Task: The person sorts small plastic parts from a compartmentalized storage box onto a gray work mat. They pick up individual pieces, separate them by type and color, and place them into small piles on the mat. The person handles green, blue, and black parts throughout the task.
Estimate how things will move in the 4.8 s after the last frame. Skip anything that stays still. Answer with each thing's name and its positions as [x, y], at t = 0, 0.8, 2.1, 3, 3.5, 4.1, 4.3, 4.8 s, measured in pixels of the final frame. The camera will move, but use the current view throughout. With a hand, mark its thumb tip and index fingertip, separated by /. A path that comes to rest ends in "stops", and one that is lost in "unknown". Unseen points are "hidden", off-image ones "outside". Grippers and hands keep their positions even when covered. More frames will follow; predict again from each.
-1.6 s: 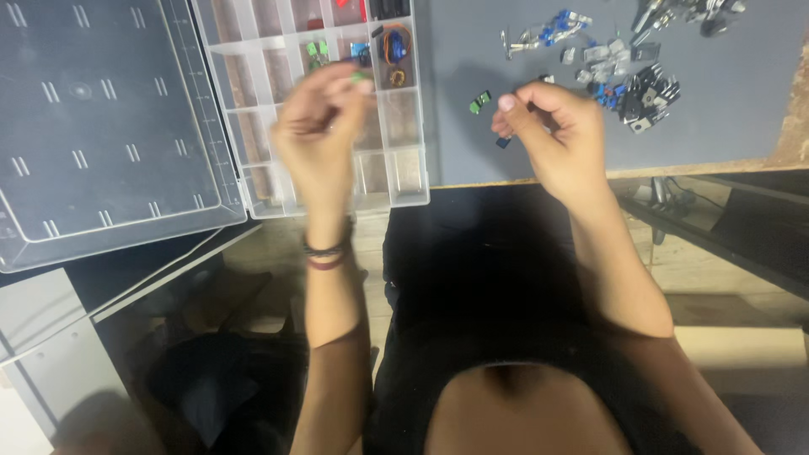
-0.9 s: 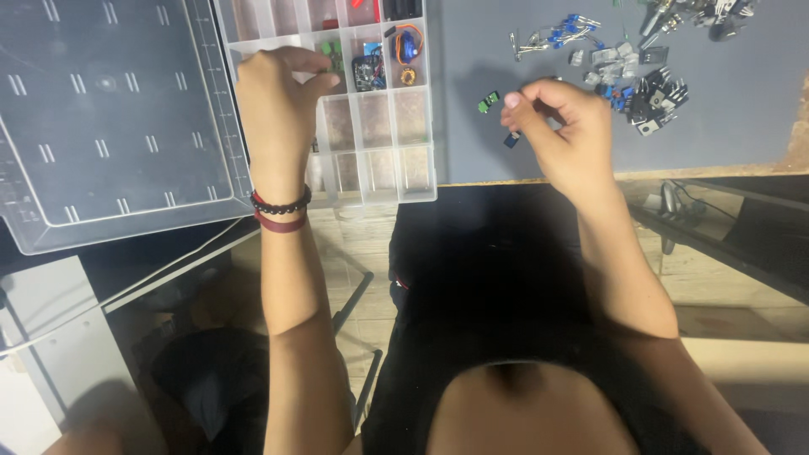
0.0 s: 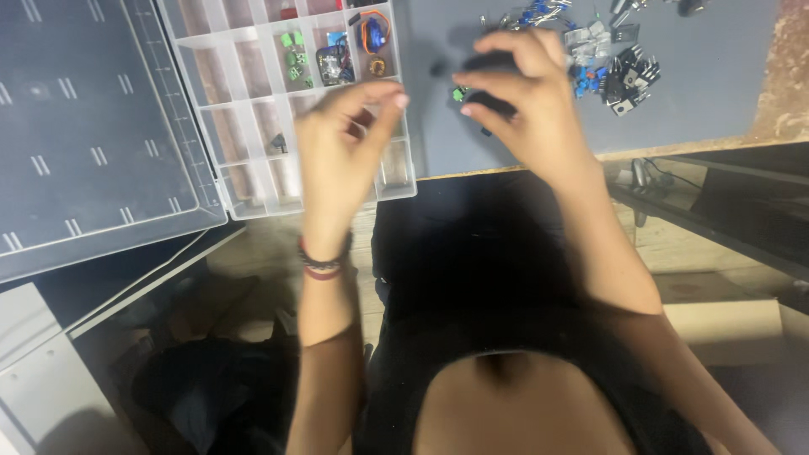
green terminal block: [458, 95] [489, 85] [475, 108] [475, 103] [485, 109] [483, 100] [482, 97] [472, 81]
left hand: [400, 97]/[402, 91] [456, 101]/[478, 87] [489, 118]/[492, 112] [495, 128]/[476, 52] [481, 107]/[498, 59] [481, 102]/[486, 64] [476, 99]/[486, 63] [479, 90]/[454, 56]
right hand: [456, 106]/[457, 81] [477, 92]/[482, 62] [479, 102]/[476, 85] [476, 106]/[482, 70] [470, 122]/[501, 62] [474, 99]/[478, 92] [471, 99]/[485, 80] [474, 84]/[478, 78]

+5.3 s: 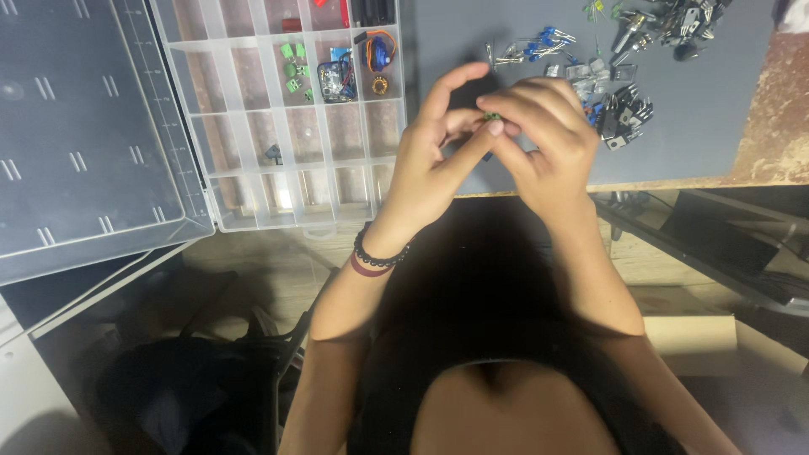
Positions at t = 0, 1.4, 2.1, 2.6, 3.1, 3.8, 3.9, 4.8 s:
green terminal block: [493, 119] [506, 135] [485, 134] [479, 128] [286, 62] hidden hidden hidden
green terminal block: hidden hidden hidden hidden [467, 108] [467, 108] [474, 112] [513, 143]
left hand: [502, 127]/[490, 69] [496, 134]/[505, 131] [488, 141]/[497, 114] [477, 141]/[482, 118] [296, 66]/[284, 53] [309, 83]/[304, 66] [337, 96]/[333, 78] [493, 164]/[495, 137]
right hand: [485, 122]/[483, 106] [492, 139]/[502, 118] [495, 124]/[492, 132] [478, 129]/[477, 139] [498, 122]/[506, 146] [466, 110]/[464, 98] [471, 112]/[474, 99] [508, 147]/[522, 136]

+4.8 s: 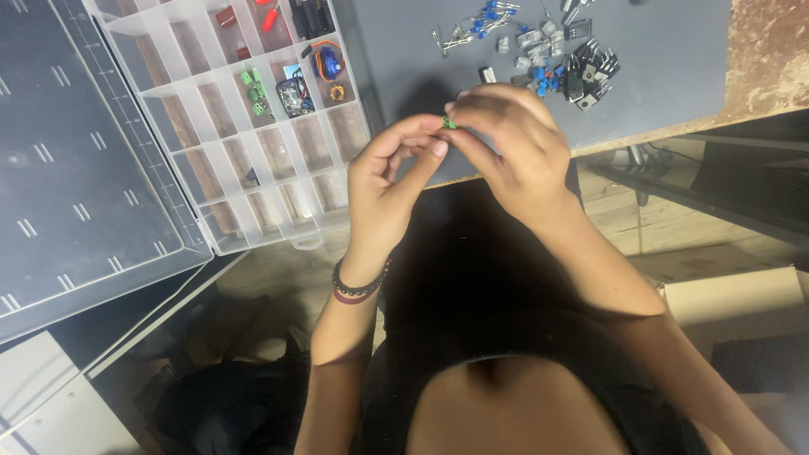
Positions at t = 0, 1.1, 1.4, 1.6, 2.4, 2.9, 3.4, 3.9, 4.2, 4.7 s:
green terminal block: [449, 124] [428, 141] [422, 130] [422, 131] [422, 127] [422, 131] [423, 135] [423, 139] [425, 137] [429, 135]
left hand: [442, 148]/[439, 121] [433, 154]/[426, 130] [433, 141]/[423, 115] [426, 137]/[420, 117] [420, 133]/[407, 100] [425, 136]/[416, 115] [421, 132]/[416, 110] [443, 148]/[419, 105] [432, 136]/[405, 107] [445, 147]/[422, 101]
right hand: [445, 128]/[454, 115] [447, 140]/[422, 109] [428, 137]/[428, 112] [425, 133]/[426, 114] [424, 129]/[424, 114] [425, 135]/[427, 127] [427, 135]/[417, 124] [423, 140]/[418, 120] [421, 138]/[415, 122] [426, 137]/[422, 116]

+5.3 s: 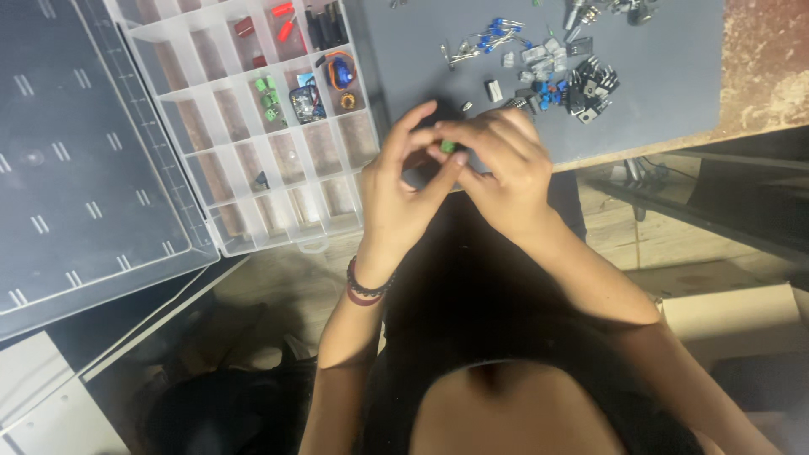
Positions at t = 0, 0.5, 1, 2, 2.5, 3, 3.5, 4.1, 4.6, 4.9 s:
green terminal block: [447, 147] [441, 146] [434, 145] [434, 140] [434, 137] [442, 152] hidden hidden hidden hidden
left hand: [463, 158]/[433, 104] [441, 165]/[428, 123] [430, 152]/[419, 120] [432, 145]/[415, 114] [425, 140]/[425, 103] [432, 149]/[421, 116] [262, 100]/[254, 92] [276, 87]/[265, 88] [509, 144]/[494, 142] [502, 146]/[490, 145]
right hand: [436, 145]/[438, 127] [439, 153]/[430, 145] [427, 147]/[427, 130] [421, 142]/[416, 131] [431, 137]/[424, 124] [427, 150]/[426, 133] [429, 140]/[431, 124] [631, 37]/[642, 48] [549, 93]/[534, 81] [549, 92]/[551, 85]

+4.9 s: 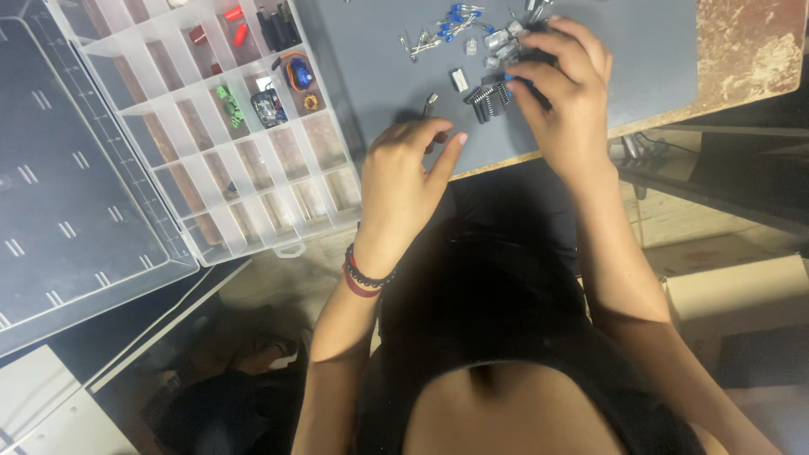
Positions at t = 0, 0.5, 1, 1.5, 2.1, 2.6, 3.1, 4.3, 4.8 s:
small blue component: [508, 78] [441, 124] [407, 128] [379, 134] [384, 135] [386, 129] [375, 118] [376, 149] [375, 150]
left hand: [460, 137]/[450, 137] [433, 134]/[433, 111] [391, 139]/[384, 124] [368, 138]/[363, 122] [372, 152]/[359, 134] [372, 148]/[366, 128] [362, 129]/[361, 111] [369, 158]/[358, 138] [348, 150]/[354, 131]
right hand: [510, 77]/[510, 70] [437, 119]/[441, 106] [407, 131]/[404, 123] [382, 138]/[374, 126] [380, 139]/[385, 142] [381, 125]/[387, 137] [389, 110]/[385, 138] [376, 135]/[380, 159] [367, 147]/[354, 154]

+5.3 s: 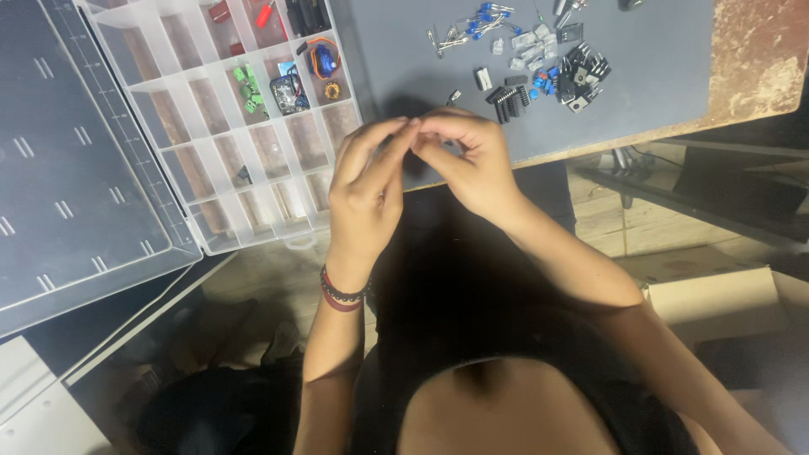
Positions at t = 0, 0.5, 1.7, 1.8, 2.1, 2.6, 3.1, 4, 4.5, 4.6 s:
small blue component: [403, 145] [401, 146] [347, 108] stops
small blue component: hidden hidden [534, 95] [540, 93] [552, 89] [541, 85] [452, 137] [409, 137] [412, 145] [410, 149]
left hand: [397, 144]/[419, 123] [396, 149]/[403, 131] [354, 114]/[347, 119] [363, 116]/[359, 117] [366, 117]/[365, 117] [394, 130]/[391, 115] [443, 147]/[444, 121] [400, 136]/[407, 127] [409, 153]/[412, 133] [406, 153]/[411, 137]
right hand: [411, 139]/[405, 132] [410, 150]/[403, 150] [534, 103]/[535, 84] [535, 98]/[534, 84] [536, 102]/[541, 89] [518, 86]/[520, 79] [459, 123]/[461, 136] [417, 144]/[413, 124] [417, 145]/[419, 141] [407, 152]/[408, 144]

